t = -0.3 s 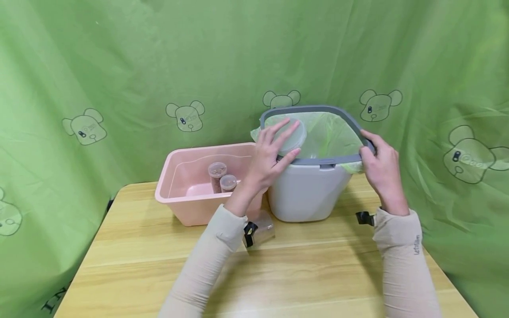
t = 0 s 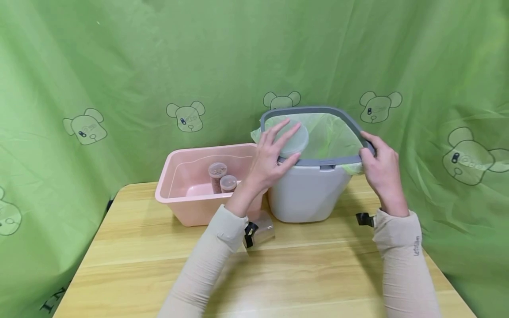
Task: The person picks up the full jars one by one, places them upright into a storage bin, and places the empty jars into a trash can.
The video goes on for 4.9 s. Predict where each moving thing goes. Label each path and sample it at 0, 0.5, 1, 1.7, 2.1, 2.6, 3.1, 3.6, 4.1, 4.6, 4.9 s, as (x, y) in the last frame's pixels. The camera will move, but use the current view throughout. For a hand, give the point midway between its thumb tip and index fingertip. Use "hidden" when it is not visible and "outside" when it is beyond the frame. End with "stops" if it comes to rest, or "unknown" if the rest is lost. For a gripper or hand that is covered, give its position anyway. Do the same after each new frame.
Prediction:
clear jar with black lid: (260, 230) (260, 230) (260, 230) (260, 230) (260, 230) (260, 230) (257, 231) (259, 232) (262, 235) (261, 222) (252, 209)
left hand: (311, 140) (310, 140) (309, 139) (300, 147) (289, 172) (284, 211) (276, 225) (274, 228) (275, 227) (270, 214) (259, 202)

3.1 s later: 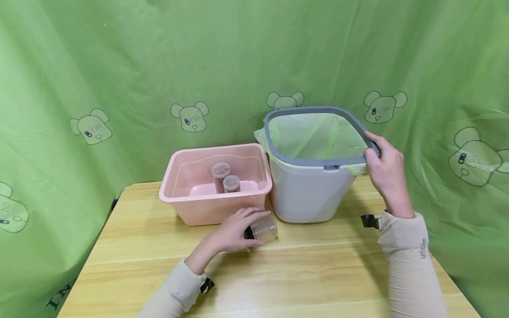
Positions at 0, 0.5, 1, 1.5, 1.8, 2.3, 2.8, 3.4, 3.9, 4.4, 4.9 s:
clear jar with black lid: (260, 231) (262, 232) (265, 235) (264, 222) (255, 208) (242, 180) (243, 153) (273, 132) (303, 127) (310, 131) (303, 133)
left hand: (279, 226) (278, 228) (279, 227) (273, 214) (262, 202) (241, 176) (241, 151) (270, 132) (302, 126) (313, 129) (309, 133)

